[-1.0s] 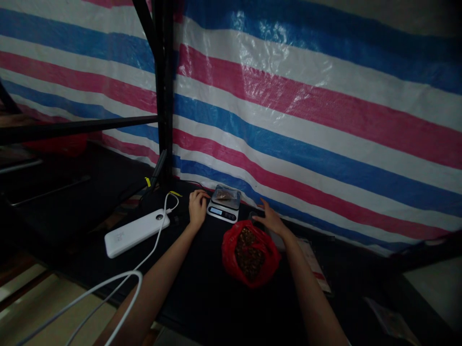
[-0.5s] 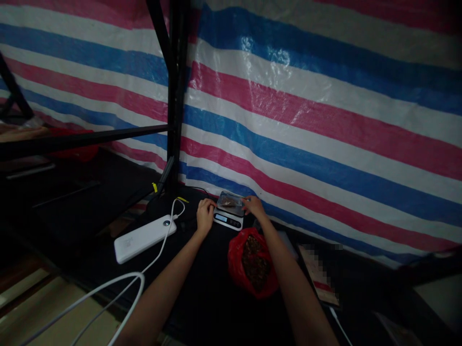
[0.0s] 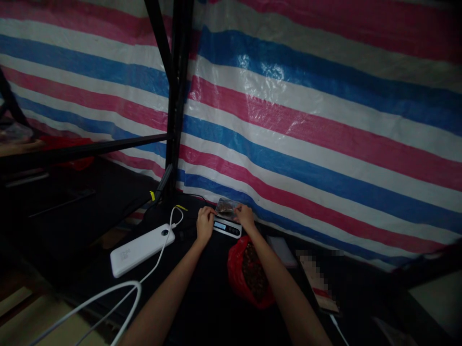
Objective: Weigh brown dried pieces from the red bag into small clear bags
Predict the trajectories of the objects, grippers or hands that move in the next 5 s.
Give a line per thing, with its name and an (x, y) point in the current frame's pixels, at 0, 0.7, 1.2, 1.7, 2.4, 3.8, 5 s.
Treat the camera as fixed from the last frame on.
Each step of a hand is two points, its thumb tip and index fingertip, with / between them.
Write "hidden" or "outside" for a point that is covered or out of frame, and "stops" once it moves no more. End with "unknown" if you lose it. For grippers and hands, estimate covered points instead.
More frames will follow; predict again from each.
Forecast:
small clear bag of brown pieces: (227, 209) (235, 238) (235, 240) (237, 242) (235, 244) (239, 249) (348, 277)
left hand: (211, 213)/(216, 215) (235, 229)/(234, 230) (236, 227)/(235, 227) (237, 230)/(233, 230) (239, 233)/(237, 235) (240, 237)/(239, 238) (238, 231)/(237, 236)
right hand: (233, 207)/(233, 210) (248, 236)/(249, 229) (248, 237)/(250, 234) (246, 237)/(251, 227) (242, 239)/(244, 229) (242, 239)/(248, 231) (362, 280)/(357, 275)

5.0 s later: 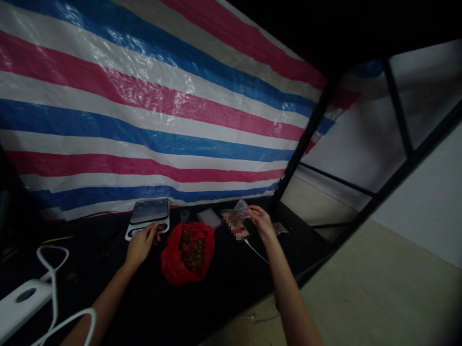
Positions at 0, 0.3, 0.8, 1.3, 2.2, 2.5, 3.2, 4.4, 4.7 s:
small clear bag of brown pieces: (240, 211) (284, 216) (274, 221) (265, 226) stops
small clear zip bag: hidden hidden hidden hidden (207, 204) (161, 222) stops
left hand: (158, 226)/(162, 231) (165, 228)/(167, 235) (165, 230)/(167, 238) (166, 231)/(168, 234) (155, 224)/(157, 225) (164, 230)/(167, 230) (167, 234)/(170, 231) (168, 234)/(170, 236) (168, 235)/(169, 239)
right hand: (249, 208)/(249, 207) (286, 219)/(285, 217) (260, 224)/(257, 220) (268, 227)/(267, 218) (210, 213)/(209, 211) (169, 225)/(165, 225) (165, 233)/(165, 230) (171, 231)/(167, 230) (172, 232)/(170, 232)

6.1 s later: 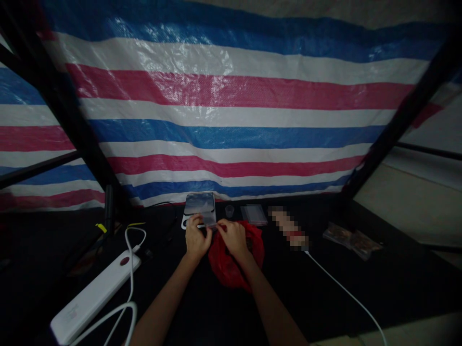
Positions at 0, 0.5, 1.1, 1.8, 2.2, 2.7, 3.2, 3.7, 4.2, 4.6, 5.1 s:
small clear zip bag: (207, 221) (216, 228) (215, 228) (216, 227) (217, 227) (212, 224) (212, 224) (213, 226) (210, 221) (205, 220) (206, 202)
small clear plastic cup: (230, 210) (230, 210) (230, 210) (230, 210) (230, 210) (230, 210) (230, 210) (230, 210) (230, 210) (241, 208) (271, 253)
left hand: (206, 227)/(203, 221) (219, 236)/(220, 219) (220, 234)/(217, 216) (222, 236)/(219, 215) (219, 233)/(218, 217) (215, 230)/(214, 216) (216, 229)/(214, 216) (217, 229)/(216, 218) (214, 225)/(211, 214) (211, 224)/(207, 211) (212, 200)/(206, 186)
right hand: (218, 225)/(216, 226) (220, 224)/(216, 222) (220, 223)/(217, 219) (223, 221)/(217, 221) (226, 219)/(220, 217) (214, 229)/(214, 228) (217, 227)/(217, 229) (218, 226)/(218, 226) (228, 215)/(232, 203) (241, 210)/(243, 201) (268, 259)/(267, 242)

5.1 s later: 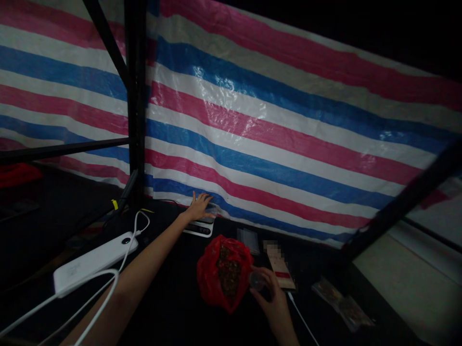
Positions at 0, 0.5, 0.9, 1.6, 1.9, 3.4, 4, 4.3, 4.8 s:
small clear zip bag: (210, 211) (202, 210) (202, 210) (202, 210) (202, 210) (202, 210) (209, 210) (209, 225) (205, 239)
small clear plastic cup: (257, 281) (236, 272) (239, 281) (231, 264) (226, 259) (223, 257) (233, 256) (227, 255) (225, 257)
red plastic bag of dried pieces: (224, 272) (225, 270) (227, 273) (227, 268) (223, 262) (218, 266) stops
left hand: (216, 211)/(214, 197) (224, 250)/(219, 234) (218, 248)/(218, 250) (219, 241)/(221, 240) (214, 239)/(216, 236) (196, 226)/(201, 230) (216, 223)/(219, 212) (216, 235)/(217, 222) (213, 256)/(211, 237)
right hand: (253, 285)/(256, 268) (242, 283)/(233, 262) (246, 293)/(234, 279) (235, 276)/(230, 260) (229, 267)/(226, 253) (226, 264)/(227, 251) (235, 262)/(236, 249) (233, 263)/(234, 250) (226, 261)/(228, 248)

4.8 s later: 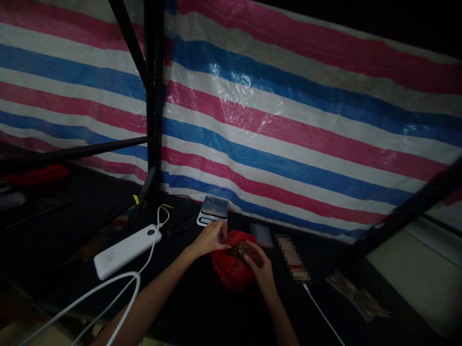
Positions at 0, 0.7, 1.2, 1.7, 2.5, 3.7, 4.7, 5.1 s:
small clear zip bag: (222, 234) (222, 236) (219, 231) (195, 211) (199, 216) (219, 234) (218, 207) (217, 208)
small clear plastic cup: (244, 250) (229, 234) (229, 232) (275, 262) (265, 271) stops
left hand: (232, 249)/(228, 231) (233, 247)/(232, 230) (227, 239)/(226, 230) (205, 213)/(203, 209) (209, 221)/(207, 213) (229, 243)/(230, 234) (230, 221)/(229, 204) (233, 223)/(233, 204)
right hand: (246, 254)/(245, 242) (228, 236)/(222, 228) (229, 236)/(224, 225) (273, 265)/(282, 254) (179, 269)/(181, 255) (245, 236)/(240, 228) (229, 250)/(220, 238) (234, 238)/(226, 227)

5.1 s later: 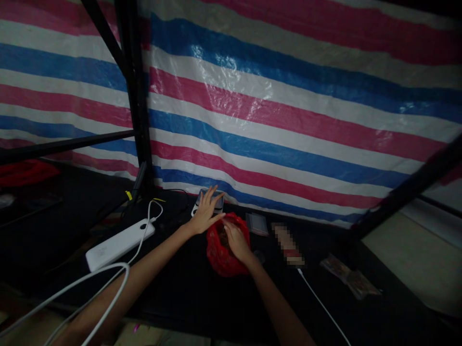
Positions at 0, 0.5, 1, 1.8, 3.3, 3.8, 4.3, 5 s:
small clear zip bag: (212, 201) (212, 201) (212, 201) (212, 201) (214, 199) (218, 223) (215, 225) (212, 199)
small clear plastic cup: (259, 257) (253, 226) (260, 259) (233, 237) (240, 233) (244, 220) (231, 222) (263, 230)
left hand: (225, 214)/(225, 194) (223, 232)/(222, 213) (224, 241)/(216, 217) (215, 226)/(219, 228) (221, 210)/(224, 196) (224, 219)/(228, 211) (225, 228)/(228, 222) (220, 202)/(221, 195)
right hand: (228, 228)/(220, 218) (250, 228)/(249, 219) (257, 262)/(259, 253) (236, 241)/(229, 237) (241, 236)/(241, 227) (244, 225)/(243, 216) (234, 224)/(228, 215) (263, 236)/(264, 227)

